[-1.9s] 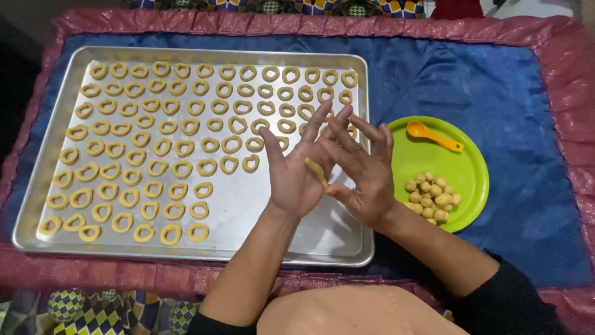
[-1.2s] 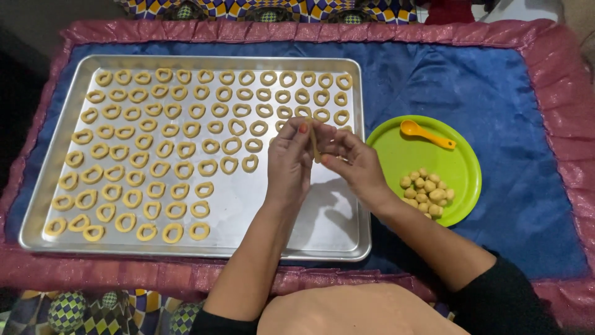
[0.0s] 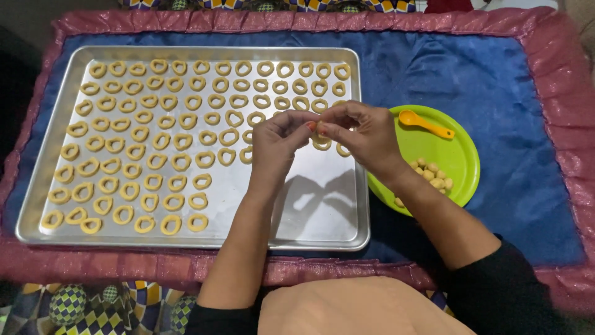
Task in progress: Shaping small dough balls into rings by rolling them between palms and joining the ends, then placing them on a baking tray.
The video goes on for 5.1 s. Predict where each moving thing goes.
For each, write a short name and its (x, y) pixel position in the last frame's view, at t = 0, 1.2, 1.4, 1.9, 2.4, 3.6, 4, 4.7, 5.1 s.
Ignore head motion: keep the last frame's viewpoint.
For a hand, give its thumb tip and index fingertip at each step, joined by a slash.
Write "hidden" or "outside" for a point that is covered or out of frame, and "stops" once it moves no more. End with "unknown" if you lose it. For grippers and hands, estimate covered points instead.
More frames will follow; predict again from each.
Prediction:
yellow dough piece shaped into a ring: (317, 133) (270, 160) (270, 160) (270, 160) (270, 160) (270, 160) hidden hidden hidden
left hand: (313, 128)/(315, 120) (262, 151)/(264, 142) (259, 145)/(262, 137) (271, 104)/(262, 83) (347, 132)/(347, 117) (253, 112)/(317, 78) (245, 114)/(307, 75) (248, 108)/(312, 72) (247, 109)/(308, 72)
right hand: (317, 132)/(320, 119) (278, 146)/(278, 149) (281, 143)/(284, 146) (400, 193)/(398, 181) (400, 202)/(404, 184) (300, 204)/(306, 137) (298, 224)/(293, 156) (304, 197)/(310, 128) (300, 226)/(293, 164)

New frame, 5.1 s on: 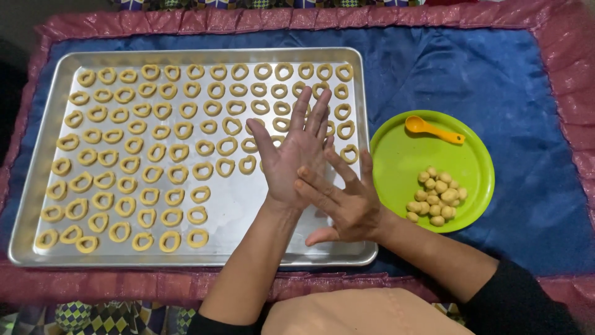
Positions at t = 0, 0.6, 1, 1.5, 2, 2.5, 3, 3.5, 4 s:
left hand: (245, 128)/(310, 83) (246, 124)/(312, 83) (246, 123)/(313, 84) (247, 122)/(313, 86) (251, 121)/(317, 97) (243, 126)/(316, 100) stops
right hand: (306, 247)/(297, 181) (305, 242)/(297, 175) (305, 215)/(307, 147) (302, 231)/(300, 164) (304, 245)/(294, 179) (308, 238)/(301, 163) (307, 223)/(306, 148) (309, 228)/(306, 156) (304, 242)/(299, 168)

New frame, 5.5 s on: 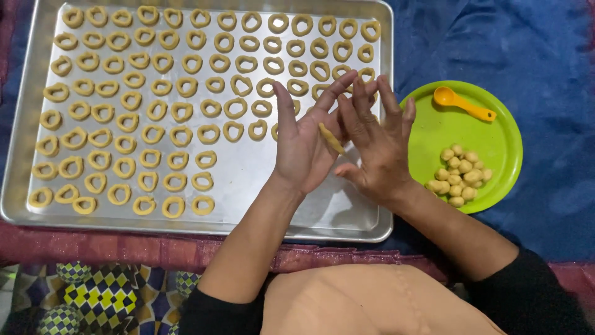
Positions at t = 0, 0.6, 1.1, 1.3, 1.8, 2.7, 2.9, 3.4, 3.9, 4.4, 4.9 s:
yellow dough piece shaped into a ring: (331, 139) (346, 131) (341, 105) (349, 105) (337, 113) (335, 119) (320, 125) (307, 131) (309, 131) (309, 131) hidden
left hand: (271, 88)/(357, 75) (355, 120)/(361, 107) (348, 104)/(349, 92) (354, 110)/(357, 99) (328, 101)/(315, 85) (327, 119)/(331, 111) (315, 126)/(313, 120) (300, 128)/(301, 127) (298, 127)/(302, 120) (309, 111)/(312, 99) (366, 95)/(366, 80)
right hand: (331, 170)/(340, 99) (360, 116)/(351, 104) (333, 131)/(342, 111) (326, 136)/(338, 117) (350, 119)/(357, 110) (330, 111)/(336, 103) (322, 115)/(326, 111) (310, 122)/(313, 122) (322, 114)/(320, 114) (449, 131)/(445, 131) (438, 164)/(442, 157)

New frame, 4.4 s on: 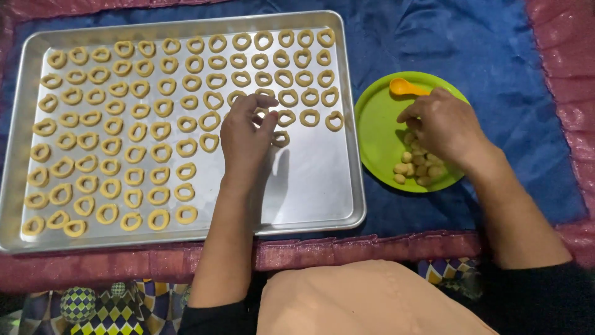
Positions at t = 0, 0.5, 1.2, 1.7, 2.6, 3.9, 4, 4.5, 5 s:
yellow dough piece shaped into a ring: hidden hidden hidden (291, 157) (286, 127) (277, 128) (276, 128) (271, 136) (278, 128)
left hand: (274, 118)/(276, 107) (319, 96)/(318, 83) (225, 90)/(296, 52) (224, 97)/(292, 58) (218, 97)/(292, 58) (218, 97)/(288, 59) (219, 98)/(292, 57) (222, 96)/(291, 58) (225, 94)/(295, 59)
right hand: (412, 122)/(409, 123) (406, 154)/(410, 148) (281, 195)/(270, 152) (280, 183)/(291, 95) (285, 177)/(282, 113) (281, 222)/(267, 161) (279, 182)/(273, 119) (279, 198)/(268, 137) (283, 185)/(275, 120)

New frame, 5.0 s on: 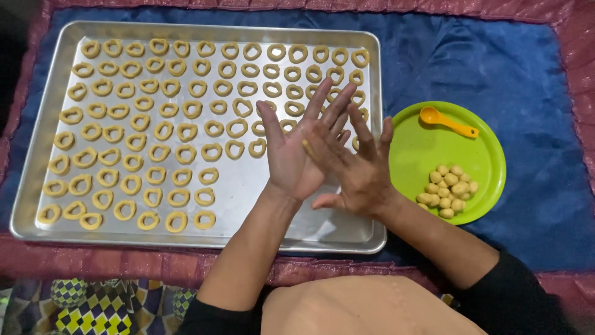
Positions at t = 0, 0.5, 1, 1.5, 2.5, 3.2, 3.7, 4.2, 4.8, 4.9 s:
yellow dough piece shaped into a ring: (307, 146) (311, 148) (316, 151) (320, 153) (332, 152) (327, 123) (340, 126) (344, 141) (334, 158) (332, 160)
left hand: (257, 106)/(330, 80) (259, 107)/(331, 79) (262, 102)/(335, 81) (257, 104)/(340, 79) (292, 111)/(357, 88) (316, 103)/(325, 105) (320, 107)/(315, 104) (340, 134)/(333, 121) (323, 143)/(328, 131) (322, 144)/(322, 131)
right hand: (306, 204)/(304, 138) (303, 213)/(298, 153) (301, 231)/(294, 169) (327, 187)/(328, 112) (327, 152)/(330, 149) (326, 147)/(336, 120) (361, 126)/(355, 114) (352, 131)/(354, 124) (339, 151)/(340, 149) (337, 153)/(337, 152)

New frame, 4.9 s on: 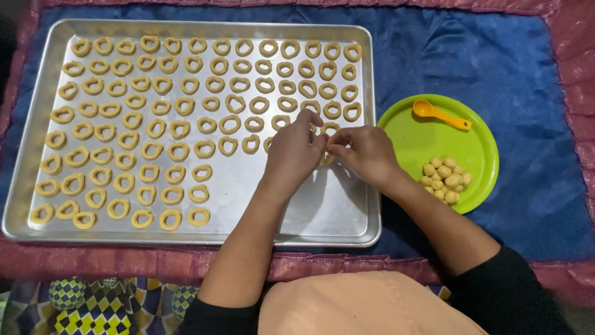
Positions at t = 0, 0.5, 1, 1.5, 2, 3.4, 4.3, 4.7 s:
small yellow dough ball: hidden hidden hidden hidden hidden (426, 155) (345, 135) (301, 147)
pile of small dough balls: (445, 179) (445, 179) (445, 179) (442, 185) (438, 181) (414, 173) stops
left hand: (318, 140)/(318, 127) (319, 132)/(322, 118) (326, 129)/(330, 118) (326, 123)/(331, 114) (325, 120)/(330, 112) (332, 121)/(333, 114) (282, 99)/(347, 90) (237, 114)/(311, 72)
right hand: (333, 150)/(334, 149) (330, 149)/(331, 147) (440, 120)/(438, 115) (418, 188)/(438, 162) (429, 143)/(415, 129) (423, 162)/(426, 152) (343, 138)/(347, 125) (295, 221)/(295, 152)

